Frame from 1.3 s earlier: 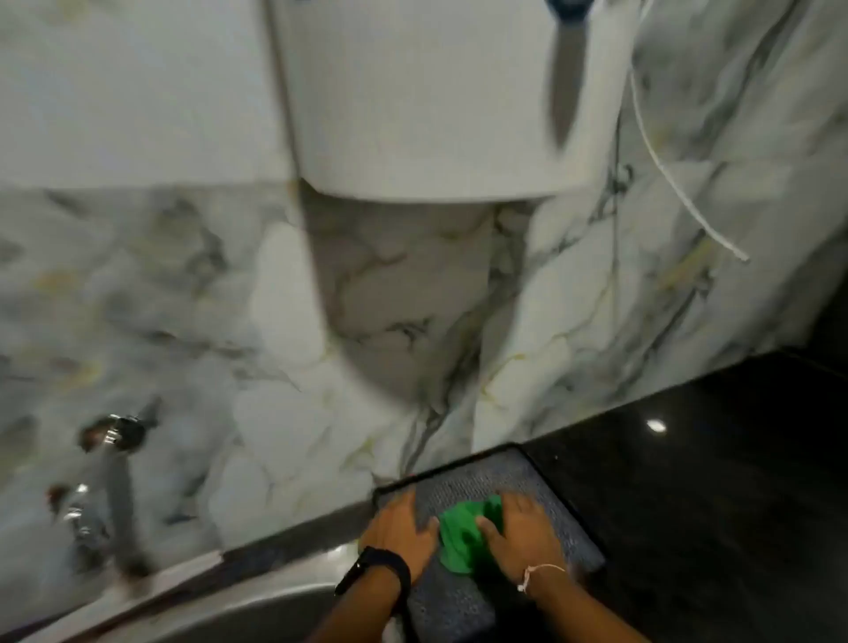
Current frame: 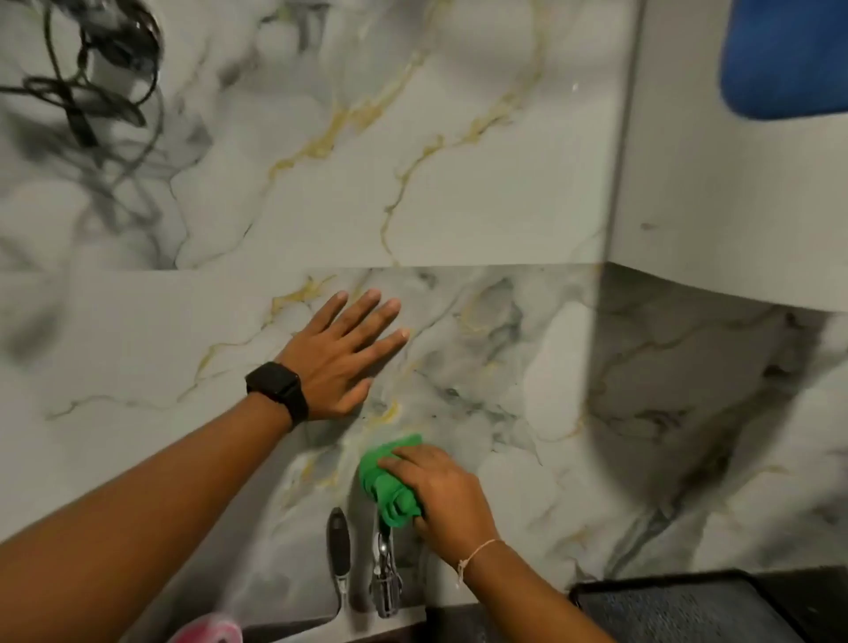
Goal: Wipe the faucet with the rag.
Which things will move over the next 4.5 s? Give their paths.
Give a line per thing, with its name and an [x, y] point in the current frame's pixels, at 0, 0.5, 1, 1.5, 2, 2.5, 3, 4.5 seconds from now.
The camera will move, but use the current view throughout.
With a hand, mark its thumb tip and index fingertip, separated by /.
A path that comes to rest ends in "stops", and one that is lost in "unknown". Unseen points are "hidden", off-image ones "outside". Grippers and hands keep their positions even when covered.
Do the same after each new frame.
green rag: [390, 480] [370, 497] [355, 512] [384, 486] [381, 515] [389, 562] [379, 488] [375, 532]

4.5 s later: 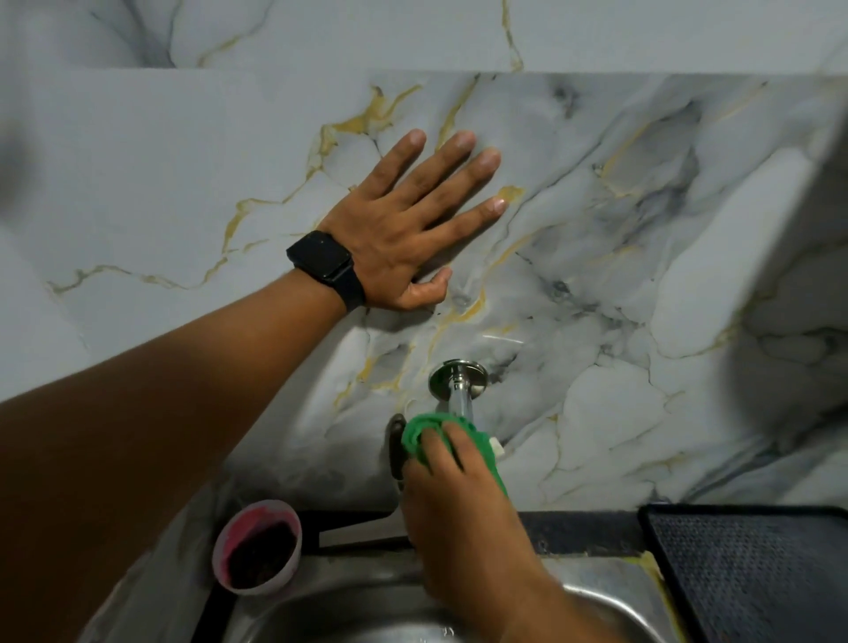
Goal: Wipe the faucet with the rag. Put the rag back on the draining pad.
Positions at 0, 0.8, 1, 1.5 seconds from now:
green rag: [450, 448] [458, 466] [473, 578] outside
left hand: [455, 251]/[499, 176] [448, 265]/[495, 189] [503, 337]/[512, 245] outside/[743, 639]
right hand: [421, 519]/[415, 481] [439, 549]/[411, 507] [465, 641]/[439, 574] outside

